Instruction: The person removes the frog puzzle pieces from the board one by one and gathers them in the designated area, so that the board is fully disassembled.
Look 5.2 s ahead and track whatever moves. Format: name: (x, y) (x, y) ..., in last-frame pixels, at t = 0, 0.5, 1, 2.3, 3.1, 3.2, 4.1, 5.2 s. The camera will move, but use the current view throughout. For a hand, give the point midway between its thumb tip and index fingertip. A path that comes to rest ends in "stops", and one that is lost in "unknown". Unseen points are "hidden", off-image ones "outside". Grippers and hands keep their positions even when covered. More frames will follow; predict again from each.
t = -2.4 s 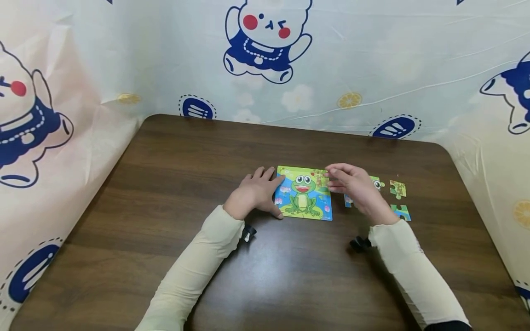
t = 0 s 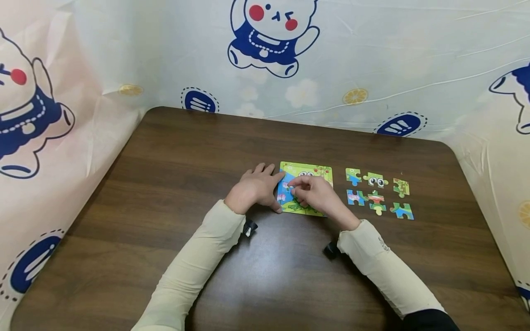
blue corner puzzle piece with lotus and lily pad: (287, 201) (290, 191) (301, 177) (336, 166) (359, 167) (362, 169) (378, 172) (361, 210)
right hand: (283, 189) (287, 181) (296, 166) (327, 154) (353, 155) (355, 155) (372, 158) (354, 197)

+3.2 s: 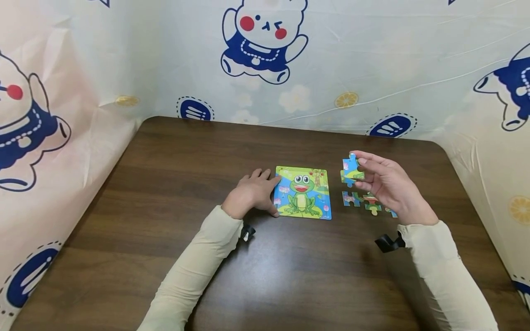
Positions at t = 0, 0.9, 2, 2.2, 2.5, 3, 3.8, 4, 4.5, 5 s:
blue corner puzzle piece with lotus and lily pad: (353, 169) (369, 171) (355, 209) (356, 214) (353, 221) (347, 225) stops
right hand: (347, 157) (363, 159) (349, 198) (351, 203) (354, 208) (359, 206) (330, 181) (319, 177) (300, 171) (299, 169)

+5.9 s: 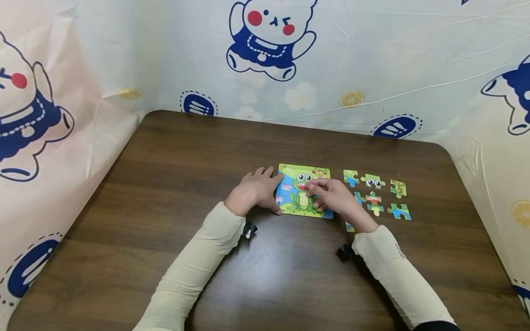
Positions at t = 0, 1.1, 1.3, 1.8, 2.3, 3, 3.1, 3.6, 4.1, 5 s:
green frog belly puzzle piece: (304, 206) (305, 204) (305, 204) (307, 199) (321, 181) (347, 172) (356, 170) (407, 182) (416, 191) (385, 223)
right hand: (299, 186) (300, 191) (301, 194) (303, 188) (315, 168) (343, 159) (354, 159) (409, 171) (419, 182) (385, 212)

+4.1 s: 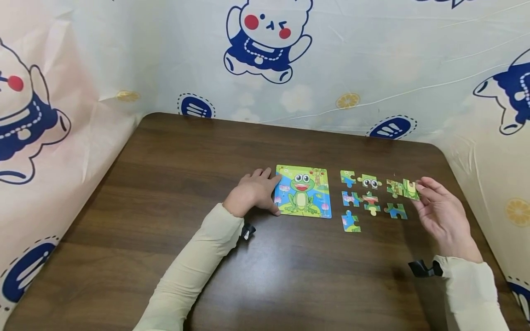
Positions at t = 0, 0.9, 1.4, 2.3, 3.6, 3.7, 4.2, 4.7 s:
green frog belly puzzle piece: (411, 190) (381, 222) (378, 226) stops
right hand: (414, 181) (381, 211) (376, 213) (382, 214) (338, 151) (330, 149) (318, 147) (315, 162)

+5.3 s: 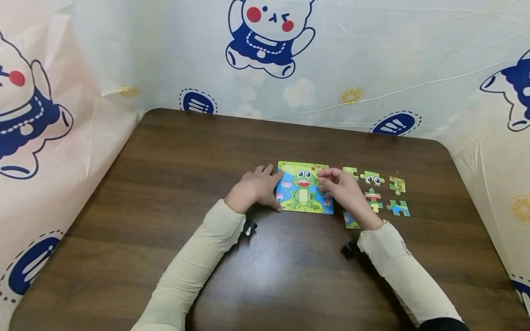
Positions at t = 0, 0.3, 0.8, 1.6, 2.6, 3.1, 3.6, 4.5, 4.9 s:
blue corner puzzle piece with frog leg: (325, 205) (325, 205) (324, 207) (326, 204) (325, 160) (336, 158) (375, 163) (432, 180) (427, 196)
right hand: (311, 178) (310, 183) (306, 186) (311, 194) (317, 152) (329, 149) (367, 154) (426, 171) (421, 186)

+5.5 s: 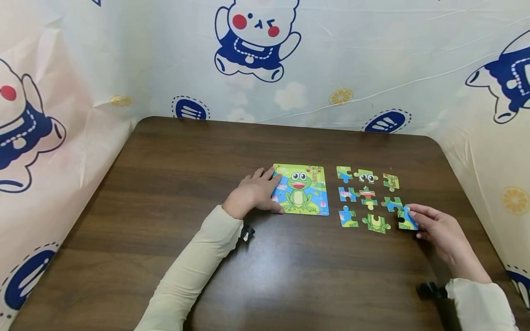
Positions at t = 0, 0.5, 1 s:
right hand: (399, 210) (400, 216) (373, 189)

